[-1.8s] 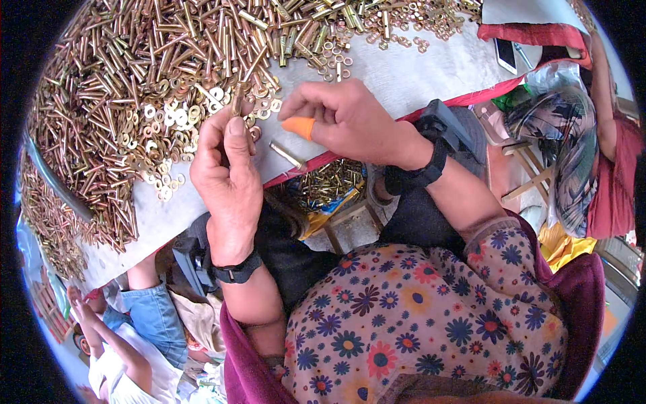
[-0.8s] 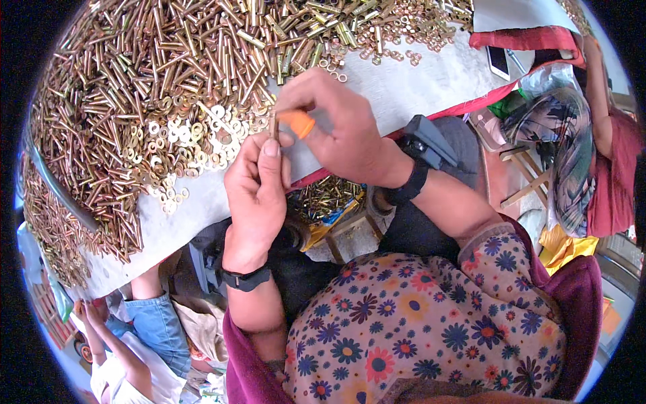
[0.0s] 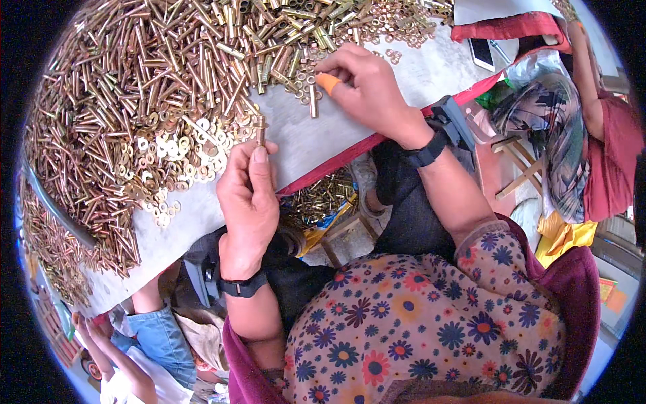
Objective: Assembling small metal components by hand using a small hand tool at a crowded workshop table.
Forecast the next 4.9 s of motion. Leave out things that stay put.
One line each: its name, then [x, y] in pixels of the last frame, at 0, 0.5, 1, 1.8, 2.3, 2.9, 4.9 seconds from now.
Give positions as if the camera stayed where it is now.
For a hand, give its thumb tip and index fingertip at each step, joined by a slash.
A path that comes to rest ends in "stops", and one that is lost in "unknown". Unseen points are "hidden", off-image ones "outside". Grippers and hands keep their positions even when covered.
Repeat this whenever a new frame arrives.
brass-coloured anchor bolt with sleeve: [260, 133] [275, 136] [291, 147] [267, 134] [286, 142] [285, 144] [191, 133]
small hex nut: [317, 74] [277, 116] [275, 118] [270, 120] [289, 131] [287, 132] [188, 123]
left hand: [261, 149]/[273, 153] [273, 152]/[283, 157] [289, 158]/[291, 155] [264, 149]/[268, 151] [282, 158]/[293, 169] [281, 157]/[290, 168] [192, 145]/[216, 157]
right hand: [325, 79]/[324, 73] [284, 119]/[276, 111] [275, 136]/[272, 124] [283, 119]/[269, 111] [302, 130]/[287, 125] [293, 130]/[283, 124] [287, 114]/[228, 90]

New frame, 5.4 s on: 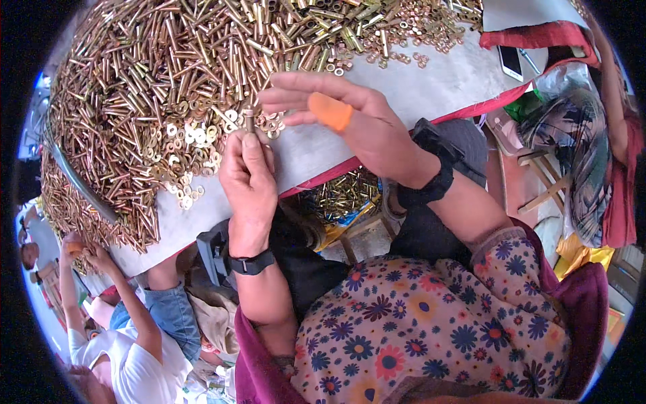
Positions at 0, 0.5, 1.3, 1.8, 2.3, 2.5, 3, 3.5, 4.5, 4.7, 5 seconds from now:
brass-coloured anchor bolt with sleeve: [250, 123] [307, 143] hidden hidden hidden hidden hidden hidden hidden hidden hidden
handful of brass-coloured bolts: hidden hidden hidden hidden hidden hidden [189, 73] [205, 78] [306, 99] [305, 102] [282, 99]
left hand: [252, 133]/[265, 145] [301, 155]/[303, 146] [204, 89]/[199, 90] [243, 71]/[201, 85] [229, 71]/[203, 96] [231, 70]/[201, 91] [201, 60]/[215, 76] [219, 60]/[244, 70] [339, 80]/[328, 72] [336, 82]/[327, 76] [269, 65]/[277, 73]
right hand: [315, 102]/[278, 80] [300, 126]/[305, 124] [301, 121]/[302, 117] [286, 147]/[286, 140] [276, 166]/[270, 160] [281, 159]/[276, 155] [276, 139]/[274, 134] [288, 74]/[263, 89] [327, 57]/[280, 60] [332, 55]/[282, 61] [342, 50]/[282, 64]

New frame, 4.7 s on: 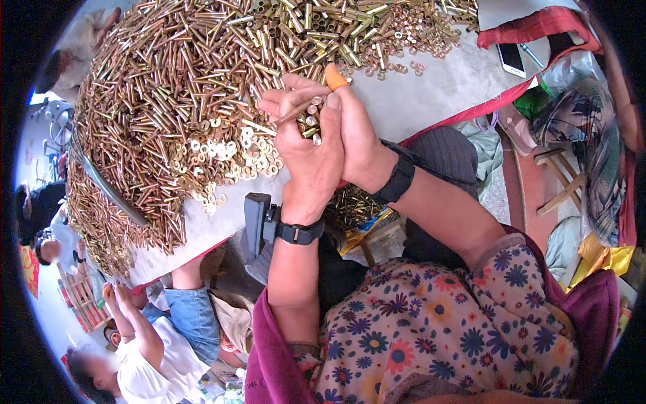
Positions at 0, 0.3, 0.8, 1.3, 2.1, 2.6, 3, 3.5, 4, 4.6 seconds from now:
handful of brass-coloured bolts: [310, 117] [289, 116] [298, 129] [301, 124] [280, 120] [308, 100] [333, 101] [326, 104] [321, 105] [330, 107]
left hand: [334, 98]/[326, 94] [275, 88]/[283, 94] [322, 117]/[319, 112] [279, 91]/[297, 92] [237, 91]/[265, 90] [324, 91]/[290, 79] [352, 102]/[309, 76] [339, 93]/[317, 83] [327, 91]/[313, 84] [329, 94]/[319, 90]
right hand: [332, 73]/[290, 81] [338, 69]/[288, 84] [289, 108]/[283, 95] [311, 88]/[299, 69] [312, 84]/[294, 79] [346, 76]/[304, 90] [353, 73]/[318, 81] [342, 78]/[304, 91] [320, 99]/[292, 102] [333, 102]/[313, 102]

